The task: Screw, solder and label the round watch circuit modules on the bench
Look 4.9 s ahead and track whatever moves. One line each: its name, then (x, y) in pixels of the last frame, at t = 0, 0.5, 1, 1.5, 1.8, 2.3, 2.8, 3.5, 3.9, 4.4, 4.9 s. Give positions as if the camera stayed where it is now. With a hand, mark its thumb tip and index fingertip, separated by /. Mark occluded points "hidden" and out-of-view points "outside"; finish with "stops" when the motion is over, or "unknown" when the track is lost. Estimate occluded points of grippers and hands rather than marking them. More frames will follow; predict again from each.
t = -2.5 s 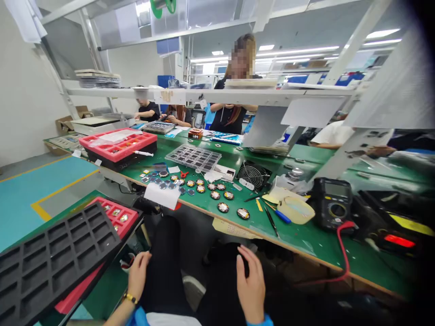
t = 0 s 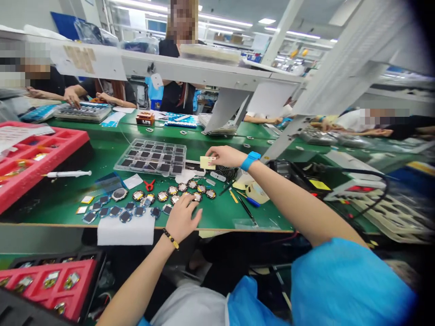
yellow label sheet: (207, 163) (212, 213) stops
clear pen: hidden hidden hidden hidden hidden hidden hidden (255, 182) (249, 187) (241, 187) (213, 164)
left hand: (200, 209)/(201, 205) (207, 223)/(212, 211) (210, 235)/(214, 218) (209, 236)/(215, 218) (209, 236)/(213, 218) stops
right hand: (211, 164)/(207, 158) (215, 208)/(214, 207) (244, 197)/(241, 195) (271, 176)/(270, 171) (279, 180)/(281, 174) (239, 190)/(236, 188) (204, 178)/(203, 179) (260, 173)/(259, 181) (247, 183)/(246, 188) (245, 181)/(249, 181) (214, 161)/(216, 163)

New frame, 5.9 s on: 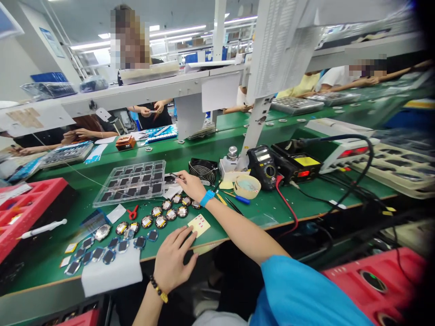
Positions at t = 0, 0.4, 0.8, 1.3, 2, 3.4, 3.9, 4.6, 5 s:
yellow label sheet: (198, 225) (198, 226) (195, 228) (200, 225) (200, 225) (210, 221) (209, 212) (211, 211) (207, 209)
clear pen: (177, 176) (175, 178) hidden hidden (173, 176) (232, 211) (236, 208) stops
right hand: (177, 180)/(176, 177) (178, 180)/(177, 178) (170, 183)/(174, 183) (173, 177)/(175, 180) (183, 176)/(176, 173) (207, 202)/(213, 209) (212, 196)/(219, 204) (218, 192)/(222, 200) (217, 192)/(220, 199)

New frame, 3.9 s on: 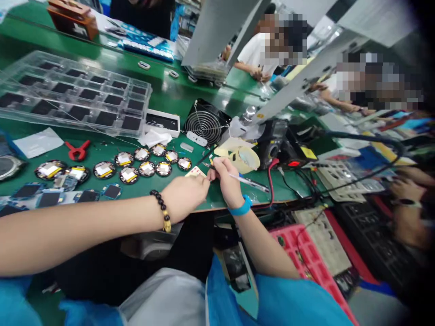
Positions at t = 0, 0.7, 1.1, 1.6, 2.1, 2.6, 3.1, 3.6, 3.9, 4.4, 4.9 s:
yellow label sheet: (196, 174) (198, 173) (197, 170) (203, 198) (198, 187) stops
clear pen: (241, 179) (246, 180) (242, 178) (244, 182) (239, 182) (229, 177) (228, 178) (227, 178) (228, 178) stops
left hand: (203, 199)/(203, 185) (191, 175)/(195, 176) (198, 180)/(195, 181) (194, 199)/(191, 201) (193, 213)/(203, 197) (191, 209)/(205, 200) (192, 212)/(211, 203) (191, 210)/(207, 203) (192, 211)/(208, 202) (195, 209)/(203, 196) (194, 210)/(203, 196)
right hand: (215, 157)/(215, 168) (229, 155)/(222, 164) (227, 154)/(219, 163) (225, 155)/(218, 164) (206, 166)/(208, 177) (199, 165)/(207, 179) stops

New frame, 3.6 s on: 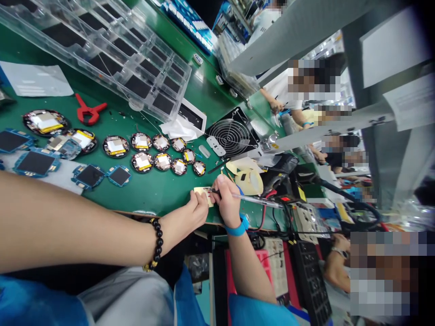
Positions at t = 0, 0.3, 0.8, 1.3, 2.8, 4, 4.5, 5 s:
clear pen: (243, 197) (245, 198) (245, 197) (247, 197) (246, 197) (253, 196) stops
left hand: (193, 217)/(208, 213) (193, 217)/(209, 213) (196, 217)/(207, 205) (195, 217)/(207, 205) (189, 217)/(206, 209) (189, 215)/(208, 203) stops
right hand: (219, 175)/(219, 193) (219, 175)/(218, 192) (219, 174)/(218, 191) (220, 175)/(218, 191) (222, 174)/(219, 190) (229, 172)/(222, 189) (229, 172)/(223, 191) (225, 172)/(223, 191)

